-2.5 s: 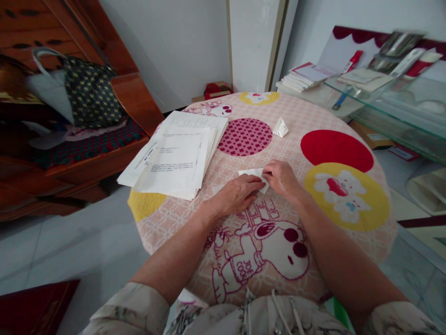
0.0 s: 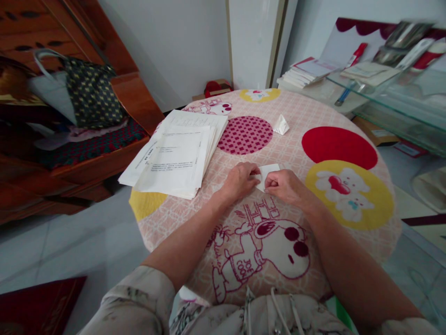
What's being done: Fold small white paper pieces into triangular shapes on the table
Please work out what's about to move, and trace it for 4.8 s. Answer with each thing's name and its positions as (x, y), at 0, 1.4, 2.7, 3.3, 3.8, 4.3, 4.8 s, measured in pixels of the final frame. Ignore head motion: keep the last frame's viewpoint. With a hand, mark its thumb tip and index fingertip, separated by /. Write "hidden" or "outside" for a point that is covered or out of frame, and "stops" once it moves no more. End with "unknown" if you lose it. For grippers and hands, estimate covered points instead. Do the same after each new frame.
left hand: (254, 180)/(258, 176) (256, 178)/(257, 178) (241, 172)/(252, 170) (255, 189)/(263, 186) (254, 190)/(263, 187) (255, 192)/(265, 190) (258, 194)/(268, 192)
right hand: (269, 190)/(269, 192) (267, 190)/(270, 191) (264, 188)/(269, 190) (273, 190)/(263, 184) (283, 185)/(268, 182) (280, 185)/(270, 182) (278, 185)/(273, 188)

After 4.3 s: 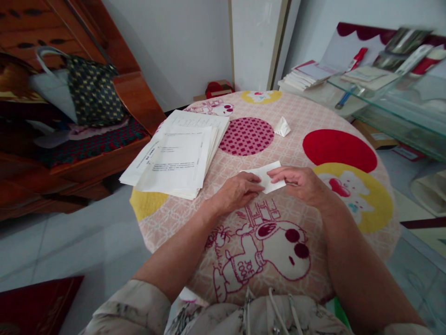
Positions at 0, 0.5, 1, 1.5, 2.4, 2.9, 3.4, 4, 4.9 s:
right hand: (281, 186)/(271, 183) (279, 186)/(274, 189) (275, 176)/(273, 180) (263, 174)/(262, 179) (266, 173)/(265, 178) (265, 173)/(263, 177) (274, 168)/(268, 168) (270, 180)/(269, 181) (273, 179)/(272, 177)

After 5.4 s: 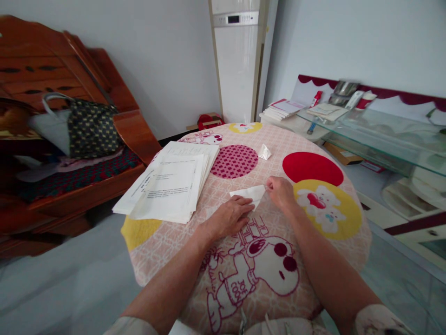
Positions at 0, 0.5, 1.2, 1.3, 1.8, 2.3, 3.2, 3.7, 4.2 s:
left hand: (248, 219)/(256, 210) (250, 219)/(257, 211) (250, 220)/(257, 210) (250, 220)/(257, 210) (251, 220)/(259, 211) (252, 219)/(255, 210) (249, 212)/(253, 203) (246, 213)/(246, 209) (247, 213)/(248, 202)
right hand: (268, 189)/(264, 190) (256, 191)/(250, 188) (256, 188)/(254, 194) (256, 189)/(254, 195) (251, 193)/(250, 198) (252, 197)/(252, 203) (258, 202)/(252, 206) (265, 199)/(258, 202) (256, 192)/(257, 197)

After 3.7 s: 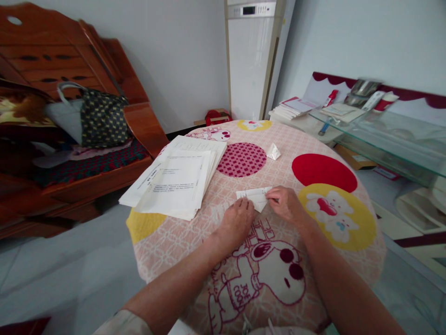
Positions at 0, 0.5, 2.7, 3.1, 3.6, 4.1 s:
left hand: (251, 214)/(252, 210) (253, 214)/(254, 202) (244, 198)/(246, 190) (246, 196)/(246, 198) (244, 199)/(245, 201) (242, 198)/(242, 200)
right hand: (272, 200)/(264, 203) (263, 193)/(264, 198) (265, 197)/(267, 201) (262, 198)/(262, 203) stops

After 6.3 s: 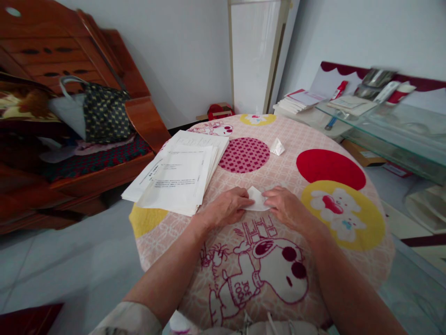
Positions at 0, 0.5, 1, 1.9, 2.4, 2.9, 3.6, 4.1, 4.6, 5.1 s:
left hand: (241, 209)/(251, 209) (242, 201)/(243, 204) (242, 198)/(240, 200) (242, 200)/(238, 202) (249, 204)/(258, 207) (254, 207)/(267, 202) (244, 202)/(253, 206) (246, 202)/(252, 206) (243, 201)/(252, 206) (247, 201)/(251, 193)
right hand: (270, 207)/(264, 212) (268, 200)/(266, 204) (267, 197)/(266, 201) (268, 197)/(268, 201) (268, 198)/(268, 201) (269, 197)/(269, 199) (259, 202)/(260, 202) (273, 201)/(271, 202) (259, 199)/(259, 200) (255, 202)/(257, 201)

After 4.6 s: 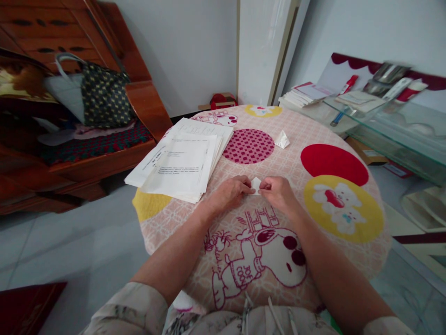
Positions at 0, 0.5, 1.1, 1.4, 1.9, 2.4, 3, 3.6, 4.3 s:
small folded white paper: (256, 185) (255, 185) (254, 188) (253, 189) (258, 149) (255, 156) (254, 158) stops
left hand: (246, 192)/(255, 197) (250, 192)/(254, 184) (234, 188)/(246, 179) (241, 170)/(245, 170) (246, 142)/(254, 142) (250, 151)/(252, 148) (248, 152)/(252, 149) (246, 152)/(245, 148) (250, 156)/(248, 151)
right hand: (262, 190)/(262, 191) (258, 193)/(260, 192) (261, 191)/(260, 185) (261, 190)/(256, 179) (261, 153)/(262, 145) (256, 156)/(254, 152) (254, 157)/(251, 154) (252, 158)/(253, 159) (252, 157)/(250, 156)

